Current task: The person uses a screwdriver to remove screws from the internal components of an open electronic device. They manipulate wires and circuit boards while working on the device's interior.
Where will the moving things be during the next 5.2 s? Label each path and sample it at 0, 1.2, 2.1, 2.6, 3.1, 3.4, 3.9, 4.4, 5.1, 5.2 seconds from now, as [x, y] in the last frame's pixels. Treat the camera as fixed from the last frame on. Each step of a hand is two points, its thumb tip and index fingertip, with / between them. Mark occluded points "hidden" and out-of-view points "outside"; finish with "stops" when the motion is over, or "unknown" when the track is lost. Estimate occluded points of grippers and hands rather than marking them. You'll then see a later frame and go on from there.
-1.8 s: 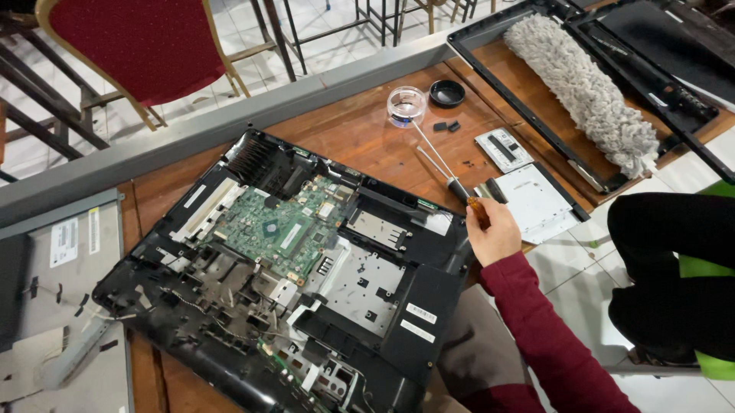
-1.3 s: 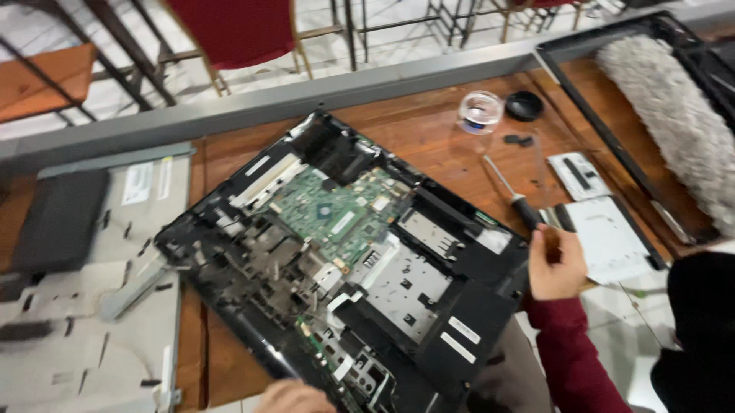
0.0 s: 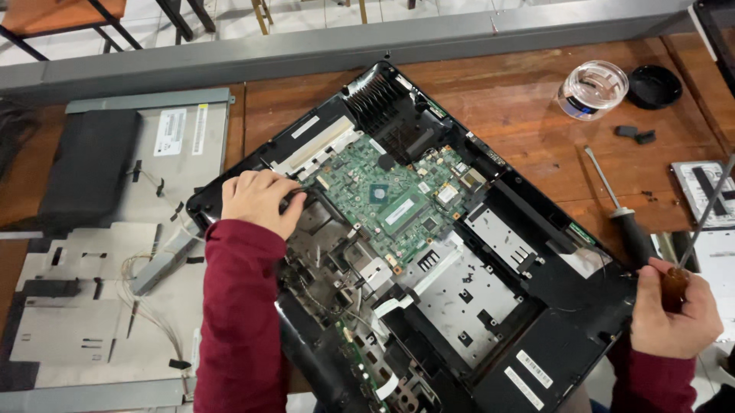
orange-handled screwdriver: [687, 255] [685, 261] [686, 256] [679, 263] [683, 263] [685, 260] [683, 259] [685, 258] [479, 226] [455, 207]
left hand: [303, 195]/[296, 191] [306, 194]/[307, 193] [310, 192]/[314, 188] [308, 194]/[314, 187] [284, 181]/[289, 175] [265, 197]/[294, 165] [269, 202]/[302, 178] [268, 203]/[303, 183] [275, 199]/[307, 181] [283, 196]/[307, 177]
right hand: [649, 265]/[656, 264] [652, 269]/[657, 266] [650, 265]/[656, 265] [643, 264]/[650, 265] [647, 267]/[651, 266] [645, 269]/[649, 266] [645, 265]/[650, 264] [648, 266]/[652, 263] [507, 259]/[507, 227] [476, 229]/[477, 210]

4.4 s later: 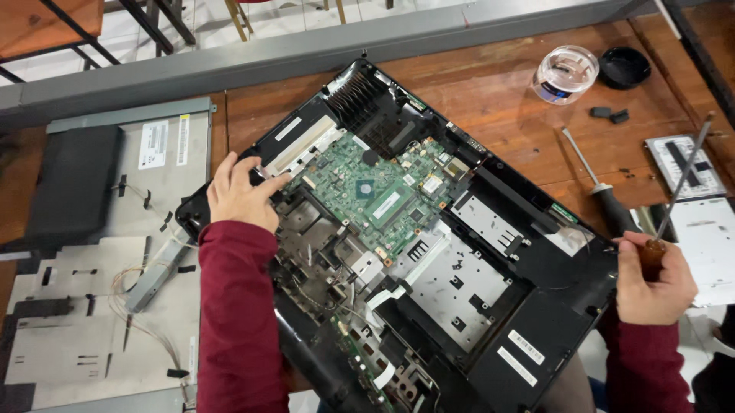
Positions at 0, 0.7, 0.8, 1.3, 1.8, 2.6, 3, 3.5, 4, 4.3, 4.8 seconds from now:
orange-handled screwdriver: [663, 229] [459, 212] [435, 196] [411, 185] [408, 198] [420, 186] [409, 200] [411, 192] [377, 221] [383, 214] [382, 210]
left hand: [253, 207]/[287, 185] [261, 203]/[291, 183] [268, 199]/[291, 179] [272, 200]/[292, 180] stops
right hand: [629, 240]/[632, 237] [489, 242]/[486, 210] [457, 215]/[457, 196] [430, 203]/[421, 186] [424, 221]/[417, 198] [432, 207]/[424, 185] [426, 219]/[415, 196] [427, 214]/[418, 189] [399, 244]/[384, 216] [401, 233]/[389, 206] [403, 234]/[388, 208]

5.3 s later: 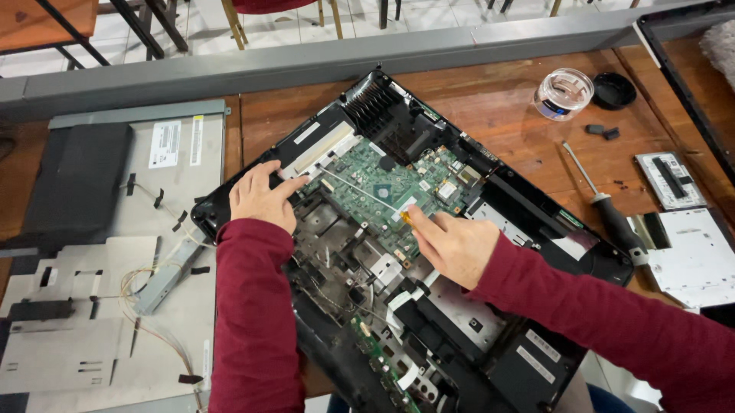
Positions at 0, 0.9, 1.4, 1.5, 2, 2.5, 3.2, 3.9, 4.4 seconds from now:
right hand: [420, 235]/[406, 208] [419, 222]/[411, 204] [417, 226]/[408, 209] [417, 227]/[407, 209] [417, 225]/[410, 209] [414, 227]/[406, 211] [405, 224]/[400, 208] [412, 246]/[396, 217] [419, 211]/[415, 209]

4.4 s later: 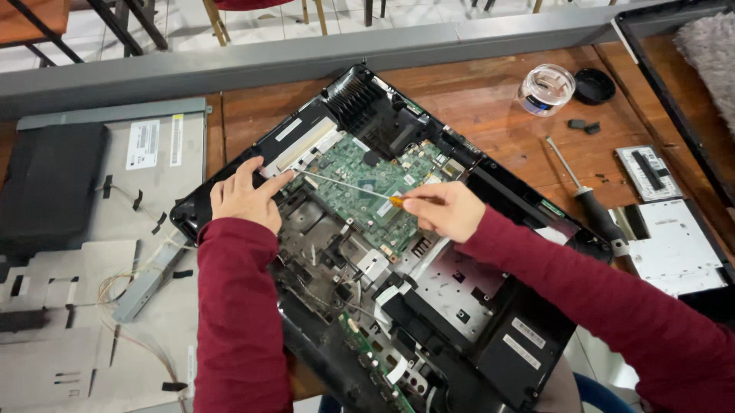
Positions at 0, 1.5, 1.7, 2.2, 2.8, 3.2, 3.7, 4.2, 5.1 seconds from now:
right hand: [404, 204]/[401, 201] [403, 210]/[397, 194] [403, 216]/[395, 201] [399, 220]/[394, 204] [397, 212]/[394, 198] [405, 218]/[396, 202] stops

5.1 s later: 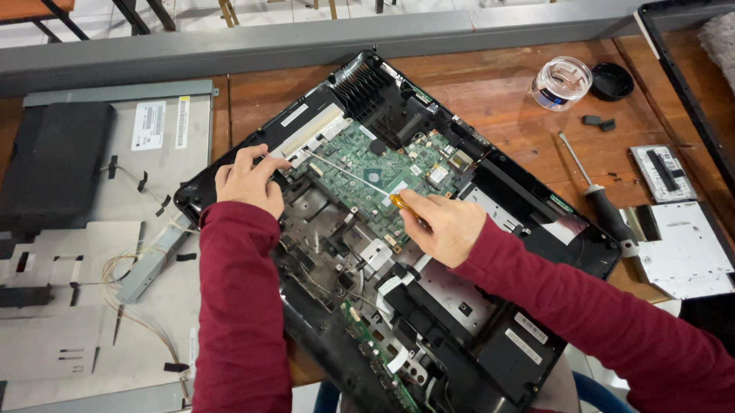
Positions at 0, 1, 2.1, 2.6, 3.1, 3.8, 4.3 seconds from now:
orange-handled screwdriver: [390, 196] [394, 193] [392, 195] [390, 195] [391, 195] [392, 200] [593, 256]
left hand: [268, 185]/[286, 171] [269, 183]/[286, 170] [268, 183]/[285, 169] [268, 182]/[284, 169] [246, 171]/[265, 164] [228, 165]/[245, 146] [238, 175]/[259, 168]
right hand: [405, 212]/[400, 197] [408, 209]/[402, 193] [404, 210]/[400, 196] [404, 209]/[398, 195] [405, 212]/[399, 195] [408, 217]/[400, 200] [610, 310]/[617, 280]

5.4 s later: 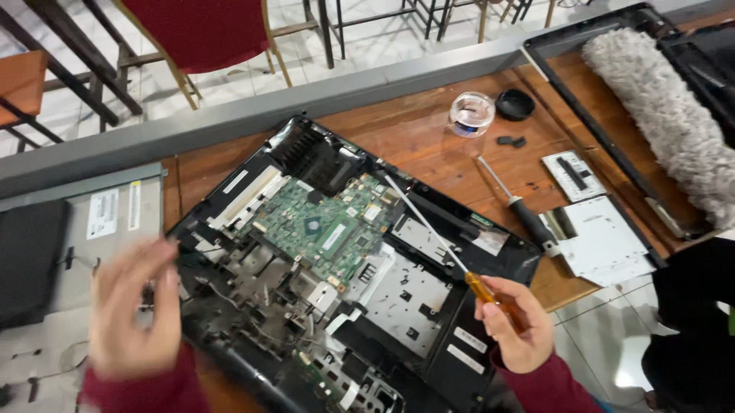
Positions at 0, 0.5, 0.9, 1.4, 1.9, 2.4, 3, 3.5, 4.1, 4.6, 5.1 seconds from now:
orange-handled screwdriver: [467, 274] [480, 270] [550, 267] [570, 279] [518, 232] [386, 196] [371, 254] [374, 264] [377, 258] [374, 264] [378, 276]
right hand: [487, 306]/[486, 281] [501, 302]/[497, 278] [560, 301]/[562, 283] [580, 314]/[584, 300] [540, 279]/[544, 254] [423, 212]/[431, 199] [404, 254]/[403, 236] [409, 266]/[408, 246] [409, 253]/[411, 240] [410, 263]/[411, 241] [412, 263]/[411, 245]

